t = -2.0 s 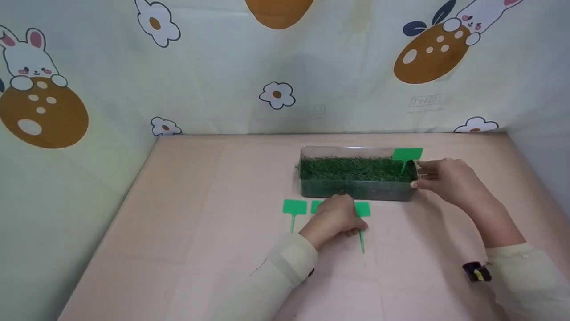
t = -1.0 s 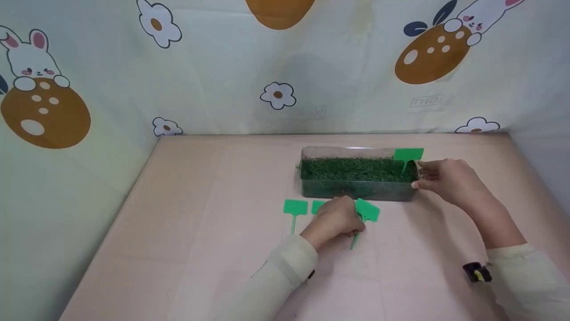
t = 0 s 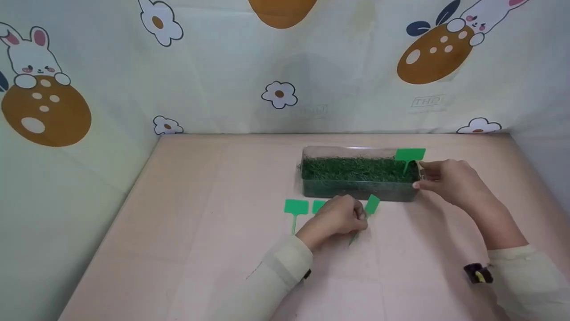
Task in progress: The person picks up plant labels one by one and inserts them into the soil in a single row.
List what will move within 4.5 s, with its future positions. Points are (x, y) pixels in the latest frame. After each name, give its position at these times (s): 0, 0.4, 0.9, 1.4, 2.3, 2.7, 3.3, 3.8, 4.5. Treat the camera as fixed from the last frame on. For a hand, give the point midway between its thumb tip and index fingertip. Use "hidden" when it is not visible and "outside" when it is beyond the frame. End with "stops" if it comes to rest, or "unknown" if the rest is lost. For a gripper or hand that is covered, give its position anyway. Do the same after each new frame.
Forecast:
green T-shaped plant label: (370, 208) (375, 203) (376, 195) (377, 190) (375, 183) (376, 176) (381, 164) (385, 154) (387, 150)
left hand: (358, 228) (363, 221) (368, 211) (371, 209) (372, 198) (372, 194) (374, 182) (381, 169) (384, 163)

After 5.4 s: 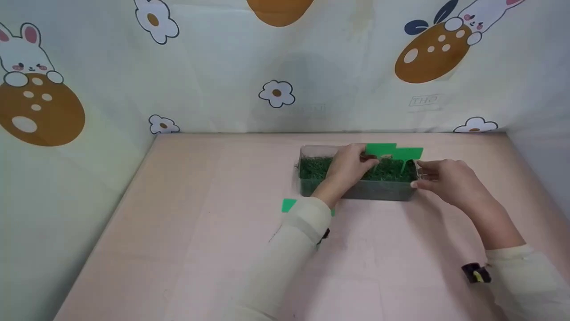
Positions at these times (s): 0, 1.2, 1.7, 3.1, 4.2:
left hand: (376, 164) (373, 167) (372, 167) (369, 170) (364, 168)

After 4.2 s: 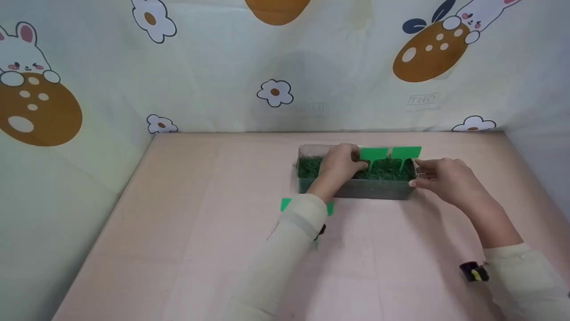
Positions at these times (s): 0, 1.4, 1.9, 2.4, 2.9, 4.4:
left hand: (362, 167) (341, 159) (337, 159) (337, 162) (338, 169) (325, 209)

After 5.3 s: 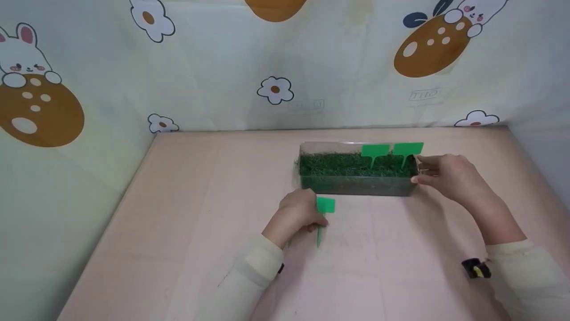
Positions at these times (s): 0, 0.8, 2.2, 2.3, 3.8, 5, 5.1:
green T-shaped plant label: (323, 210) (336, 212) (349, 159) (349, 155) (351, 147) (347, 152) (347, 152)
left hand: (319, 227) (324, 232) (346, 173) (346, 169) (350, 157) (342, 161) (342, 161)

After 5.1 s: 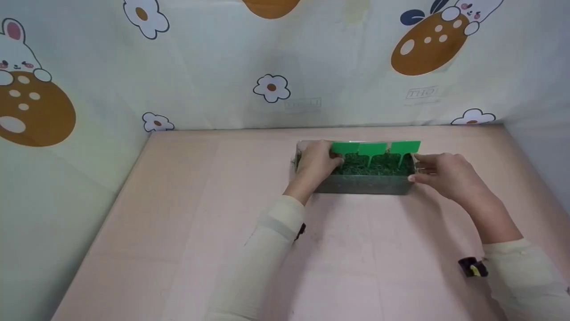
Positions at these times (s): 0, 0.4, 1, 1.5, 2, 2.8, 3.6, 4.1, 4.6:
left hand: (339, 160) (338, 161) (336, 163) (335, 163) (335, 163) (330, 162) (319, 148) (311, 154) (303, 166)

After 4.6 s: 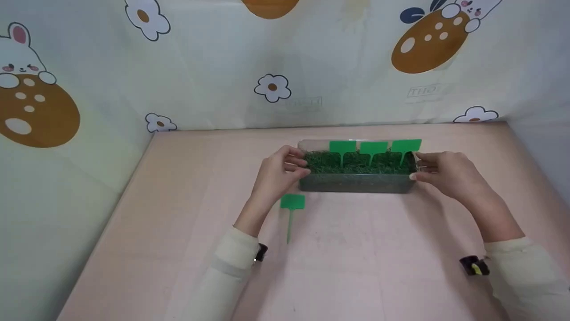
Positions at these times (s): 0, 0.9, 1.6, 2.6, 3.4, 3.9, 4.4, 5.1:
green T-shaped plant label: (292, 206) (292, 206) (293, 206) (294, 194) (284, 161) (293, 145) (307, 141) (313, 147)
left hand: (304, 166) (292, 192) (289, 219) (285, 208) (287, 170) (295, 152) (308, 148) (312, 157)

